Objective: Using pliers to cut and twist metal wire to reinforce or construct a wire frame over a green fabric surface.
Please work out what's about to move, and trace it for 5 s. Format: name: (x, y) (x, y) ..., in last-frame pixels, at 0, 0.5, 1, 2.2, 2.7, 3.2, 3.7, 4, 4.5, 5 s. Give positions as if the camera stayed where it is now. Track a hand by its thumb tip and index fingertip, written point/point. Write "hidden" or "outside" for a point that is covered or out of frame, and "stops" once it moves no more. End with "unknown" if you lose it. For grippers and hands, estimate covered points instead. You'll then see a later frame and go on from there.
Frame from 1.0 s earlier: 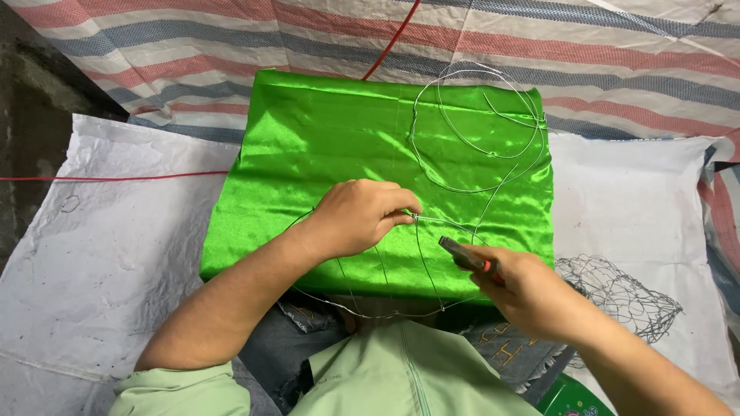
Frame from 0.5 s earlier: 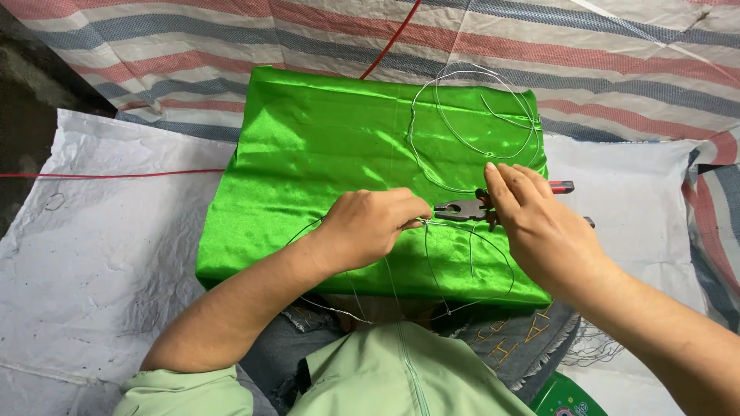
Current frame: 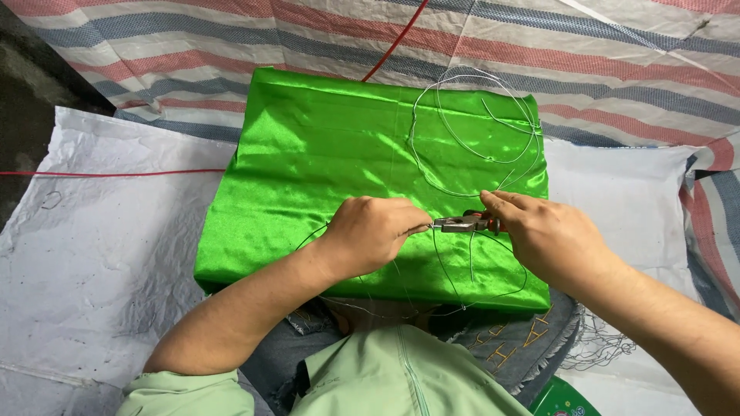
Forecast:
pliers with red and black handles: (476, 222) (470, 240) (497, 211) (456, 180) (440, 197) (436, 210) (434, 215) (432, 213) (431, 214) (436, 222)
wing-shaped wire frame with cross ribs: (409, 270) (412, 279) (427, 289) (524, 112) (502, 116) (479, 112) (468, 117) (461, 121) (449, 129) (485, 143)
left hand: (415, 225)/(425, 223) (425, 235)/(429, 239) (423, 240)/(440, 236) (397, 172)/(404, 140) (414, 181)/(416, 158) (410, 194)/(413, 175) (404, 199)/(409, 182) stops
right hand: (512, 221)/(489, 191) (482, 259)/(473, 252) (498, 231)/(474, 217) (477, 196)/(463, 167) (442, 216)/(433, 210) (430, 231)/(425, 223) (428, 235)/(429, 235) (427, 232)/(430, 229) (428, 235)/(431, 232) (422, 241)/(425, 248)

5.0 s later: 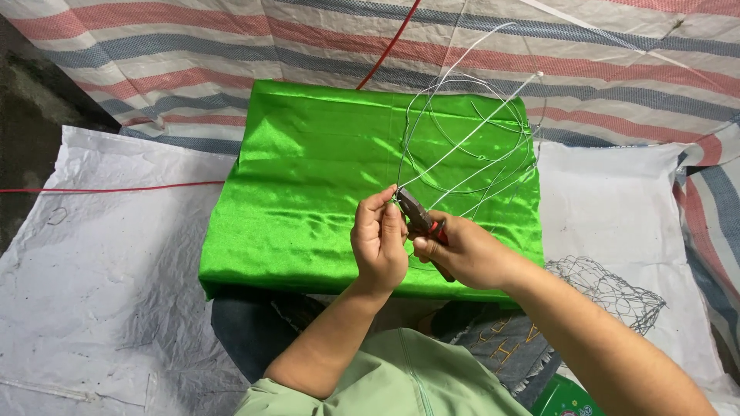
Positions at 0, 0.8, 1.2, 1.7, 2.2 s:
pliers with red and black handles: (427, 226) (428, 232) (431, 246) (532, 239) (515, 227)
wing-shaped wire frame with cross ribs: (468, 148) (482, 153) (466, 169) (419, 186) (322, 210)
left hand: (392, 207)/(398, 190) (390, 209)/(398, 197) (391, 214)/(400, 206) (318, 202)/(322, 196) (224, 214)/(239, 211)
right hand: (414, 245)/(418, 252) (420, 255)/(426, 254) (424, 255)/(435, 281) (527, 256)/(499, 244) (511, 244)/(510, 225)

